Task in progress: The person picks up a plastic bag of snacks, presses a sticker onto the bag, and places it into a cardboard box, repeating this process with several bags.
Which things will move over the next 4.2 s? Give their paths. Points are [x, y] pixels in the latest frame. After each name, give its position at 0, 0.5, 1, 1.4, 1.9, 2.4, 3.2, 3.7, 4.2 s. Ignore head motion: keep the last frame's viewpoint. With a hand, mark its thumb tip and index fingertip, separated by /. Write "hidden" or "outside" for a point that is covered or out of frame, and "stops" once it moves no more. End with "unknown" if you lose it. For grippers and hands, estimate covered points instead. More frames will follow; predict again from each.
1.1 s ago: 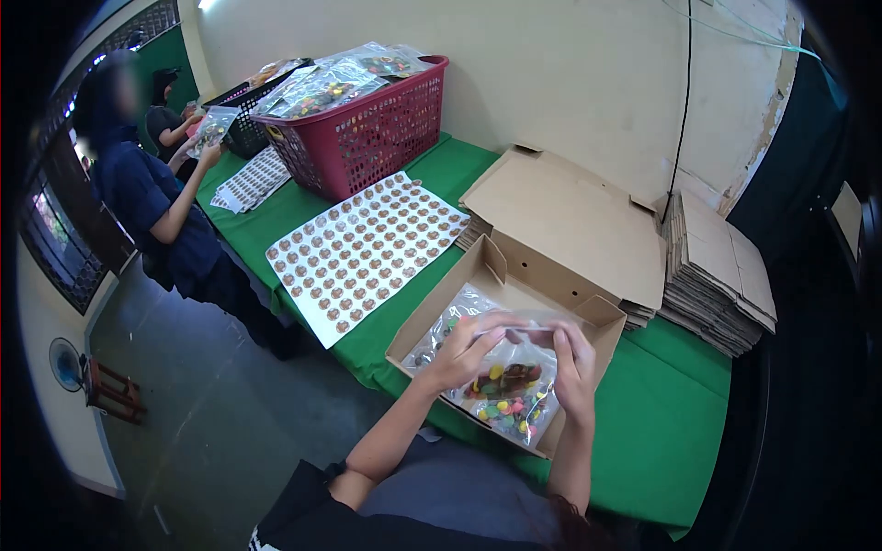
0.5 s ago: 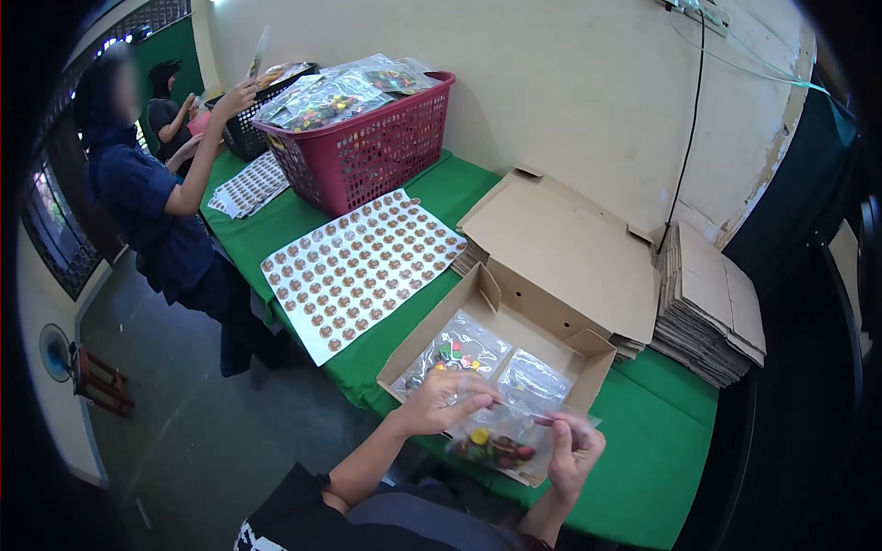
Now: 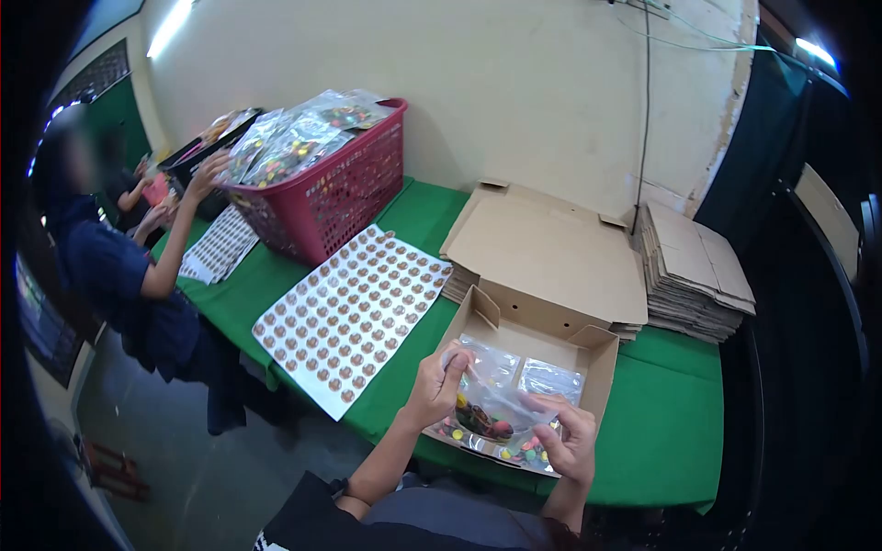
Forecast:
clear zip bag of colorful snacks: [493, 408] [490, 354] [454, 403] [497, 419] [563, 400] [573, 366] [555, 397] [533, 351] [514, 357]
left hand: [465, 357]/[469, 365] [449, 401]/[473, 336] [424, 398]/[452, 398] [474, 442]/[501, 396] [572, 395]/[571, 382] [567, 360]/[557, 360] [526, 355]/[523, 341] [509, 408]/[501, 366] [493, 377]/[502, 361]
right hand: [541, 416]/[528, 404] [538, 383]/[528, 368] [504, 426]/[541, 390] [496, 409]/[510, 376] [576, 384]/[575, 375] [592, 361]/[602, 362] [621, 396]/[613, 385] [528, 420]/[532, 388] [514, 383]/[551, 361]

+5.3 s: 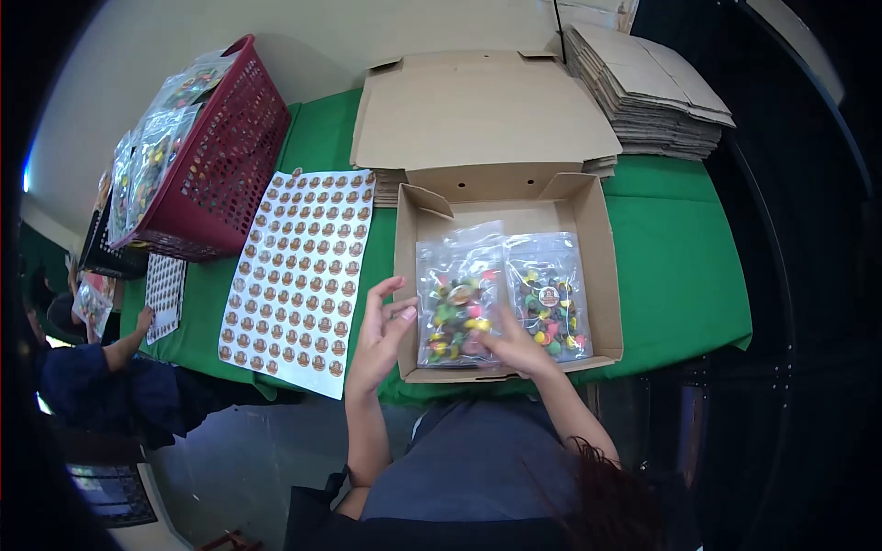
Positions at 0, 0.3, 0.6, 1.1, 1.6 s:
clear zip bag of colorful snacks: [462, 300] [459, 302] [460, 302] [471, 304] [441, 326]
left hand: [412, 312]/[397, 278] [483, 336]/[462, 279] [477, 344]/[446, 291] [486, 341]/[455, 294] [367, 419]/[334, 393]
right hand: [480, 329]/[497, 306] [513, 341]/[532, 290] [533, 352]/[562, 293] [538, 349]/[552, 295] [489, 364]/[506, 313]

